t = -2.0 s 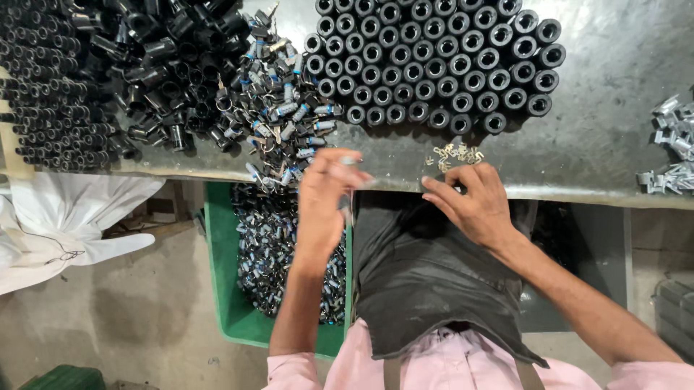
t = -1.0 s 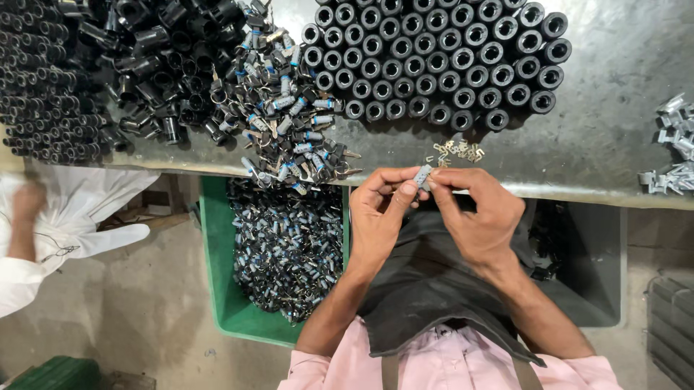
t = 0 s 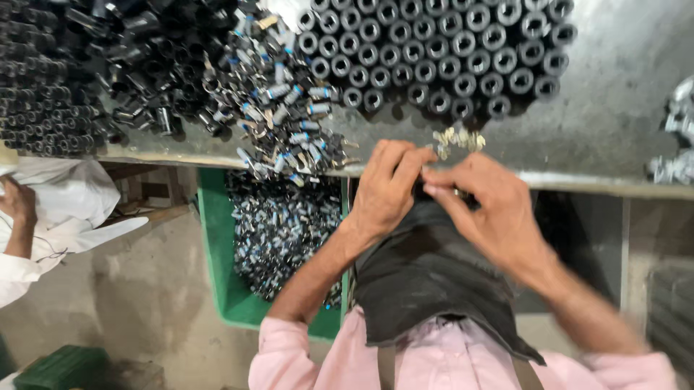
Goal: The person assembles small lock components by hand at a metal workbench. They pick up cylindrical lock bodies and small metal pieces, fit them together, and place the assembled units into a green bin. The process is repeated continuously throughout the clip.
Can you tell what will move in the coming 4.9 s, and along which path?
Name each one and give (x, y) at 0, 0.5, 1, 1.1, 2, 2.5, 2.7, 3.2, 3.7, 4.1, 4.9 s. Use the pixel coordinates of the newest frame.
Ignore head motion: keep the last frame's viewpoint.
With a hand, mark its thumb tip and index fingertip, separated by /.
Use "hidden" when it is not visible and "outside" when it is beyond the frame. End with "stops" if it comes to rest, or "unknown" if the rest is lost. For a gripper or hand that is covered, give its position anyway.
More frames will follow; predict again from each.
grey lock core with key: (430, 179) (518, 206) hidden hidden hidden hidden hidden hidden hidden hidden hidden
grey lock core with key: hidden hidden hidden (314, 114) (403, 173) (444, 189) (464, 169) (429, 175) (518, 216) hidden hidden
black cylindrical lock housing: (418, 179) (508, 214) hidden hidden hidden hidden hidden hidden hidden hidden hidden
black cylindrical lock housing: (372, 100) (372, 100) (372, 100) (372, 100) (372, 100) (372, 100) (372, 100) (415, 175) (505, 219) hidden hidden
black cylindrical lock housing: (351, 99) (351, 99) (351, 99) (351, 99) (351, 99) (351, 99) (351, 99) (351, 99) (351, 99) (390, 140) (392, 127)
left hand: (415, 175)/(431, 154) (474, 248)/(484, 210) (324, 113)/(316, 101) (318, 121)/(312, 110) (395, 178)/(409, 161) (418, 179)/(413, 172) (376, 112)/(365, 110) (412, 170)/(426, 149) (490, 266)/(504, 205) (402, 148)/(396, 123) (339, 138)/(329, 121)
right hand: (435, 188)/(436, 171) (519, 221)/(521, 189) (422, 190)/(421, 162) (429, 196)/(428, 183) (419, 179)/(432, 175) (462, 182)/(441, 175) (470, 161)/(447, 167) (431, 187)/(428, 169) (519, 226)/(526, 195) (444, 175)/(442, 150) (459, 169)/(461, 161)

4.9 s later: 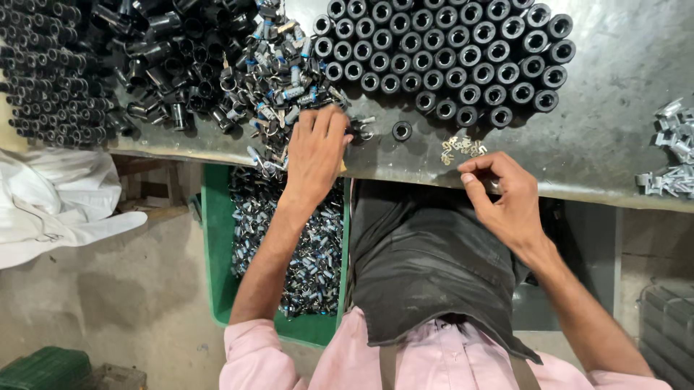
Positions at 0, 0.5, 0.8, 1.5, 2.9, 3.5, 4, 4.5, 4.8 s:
grey lock core with key: hidden (351, 140) (364, 156) (422, 179) (435, 176) (429, 178) (455, 208) (452, 190) (449, 193)
black cylindrical lock housing: (401, 131) (401, 131) (401, 131) (401, 131) (409, 170) (417, 182) (446, 208) (443, 192) (441, 196)
left hand: (349, 140)/(342, 122) (351, 151)/(344, 139) (374, 163)/(364, 151) (411, 188)/(418, 177) (419, 175)/(424, 139) (416, 180)/(430, 159) (439, 198)/(451, 179) (433, 197)/(452, 167) (431, 205)/(456, 184)
right hand: (466, 176)/(468, 168) (445, 184)/(442, 178) (433, 189)/(432, 181) (431, 182)/(442, 179) (451, 185)/(450, 173) (431, 197)/(433, 182) (451, 212)/(455, 203) (457, 207)/(462, 188) (458, 212)/(452, 202)

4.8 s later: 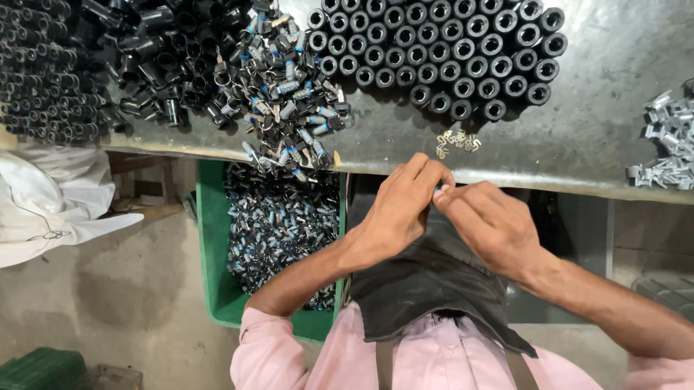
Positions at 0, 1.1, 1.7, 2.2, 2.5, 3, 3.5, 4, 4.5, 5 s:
grey lock core with key: hidden hidden (332, 150) (413, 161) (427, 162) (506, 171) (439, 161) (430, 181) (504, 205) hidden
black cylindrical lock housing: (420, 95) (420, 95) (420, 95) (420, 95) (420, 95) (418, 101) (414, 156) (415, 178) hidden hidden
left hand: (423, 202)/(447, 180) (332, 136)/(319, 126) (333, 146)/(334, 143) (398, 163)/(411, 157) (414, 170)/(420, 160) (418, 124)/(411, 110) (425, 167)/(424, 136) (415, 182)/(428, 164) (481, 248)/(499, 193) (322, 114)/(321, 109)
right hand: (449, 207)/(443, 198) (541, 220)/(527, 207) (416, 196)/(424, 158) (440, 165)/(449, 159) (439, 165)/(452, 162) (507, 173)/(489, 165) (447, 172)/(442, 155) (431, 195)/(433, 180) (493, 221)/(501, 199) (444, 167)/(447, 142)

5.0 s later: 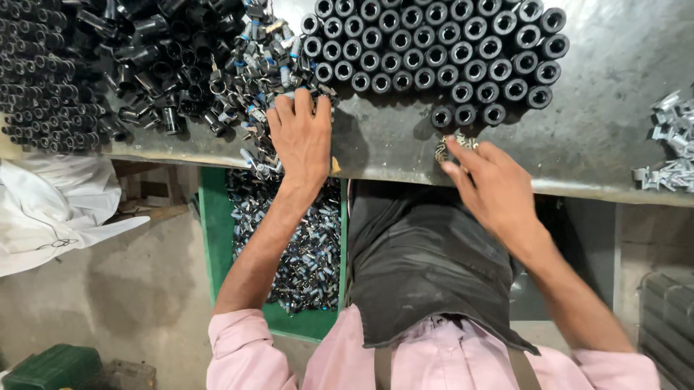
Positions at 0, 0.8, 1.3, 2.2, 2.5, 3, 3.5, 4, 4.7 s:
grey lock core with key: hidden (417, 165) (461, 184) (432, 179) hidden hidden hidden hidden hidden
grey lock core with key: hidden hidden hidden hidden hidden hidden (296, 111) (416, 152) (493, 166)
black cylindrical lock housing: (441, 116) (441, 116) (441, 116) (417, 176) hidden hidden hidden hidden hidden
left hand: (320, 115)/(319, 110) (405, 164)/(420, 159) (443, 168)/(439, 162) (425, 170)/(442, 152) (430, 181)/(448, 159) (309, 132)/(308, 128) (295, 111)/(298, 100) (400, 156)/(415, 147) (409, 99)/(391, 97)
right hand: (445, 168)/(448, 143) (437, 168)/(446, 162) (473, 174)/(459, 168) (445, 182)/(447, 166) (447, 196)/(452, 181) (439, 180)/(438, 151) (414, 196)/(414, 182) (439, 153)/(447, 143) (493, 168)/(479, 159)

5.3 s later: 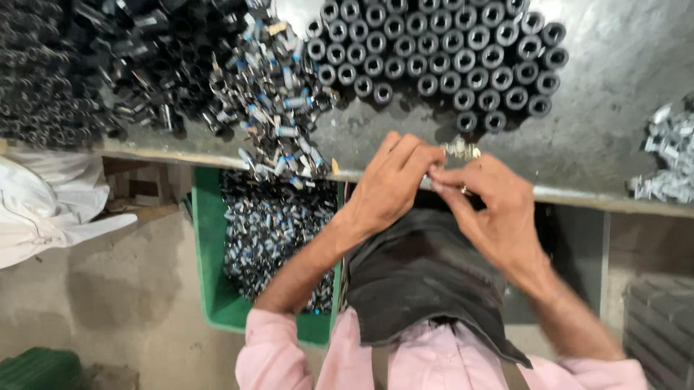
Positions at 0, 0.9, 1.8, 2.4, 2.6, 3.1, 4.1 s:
grey lock core with key: hidden (307, 142) (362, 139) (400, 141) (412, 145) (465, 166) (433, 171)
black cylindrical lock housing: (382, 92) (382, 92) (382, 92) (382, 92) (382, 92) (382, 92) (410, 168)
left hand: (423, 172)/(438, 154) (343, 160)/(328, 151) (364, 154)/(362, 134) (384, 147)/(402, 135) (400, 155)/(412, 142) (415, 147)/(401, 133) (417, 177)/(422, 155)
right hand: (441, 184)/(442, 171) (451, 188)/(450, 163) (406, 187)/(433, 138) (437, 154)/(433, 139) (427, 147)/(437, 138) (467, 162)/(449, 156) (443, 178)/(443, 163)

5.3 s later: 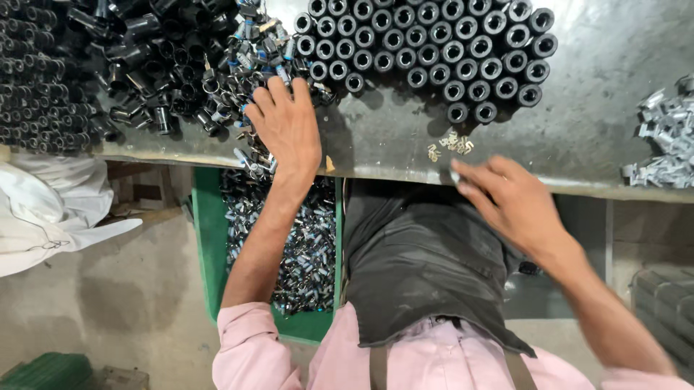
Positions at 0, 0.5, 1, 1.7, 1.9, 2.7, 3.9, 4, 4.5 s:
grey lock core with key: hidden (328, 139) (421, 171) (469, 171) (445, 163) (423, 166) hidden hidden hidden
black cylindrical lock housing: (354, 82) (354, 82) (354, 82) (361, 92) (376, 112) (413, 171) hidden hidden hidden
left hand: (297, 93)/(296, 91) (334, 145)/(337, 138) (411, 175)/(419, 166) (374, 109)/(359, 101) (392, 118)/(380, 110) (413, 174)/(428, 156) (386, 170)/(393, 170) (355, 130)/(337, 108) (368, 127)/(353, 116)
right hand: (463, 192)/(458, 166) (451, 191)/(447, 175) (435, 170)/(445, 166) (467, 175)/(452, 170) (451, 173)/(436, 155) (433, 185)/(429, 176) (532, 223)/(526, 200) (482, 215)/(477, 192) (412, 196)/(417, 155)

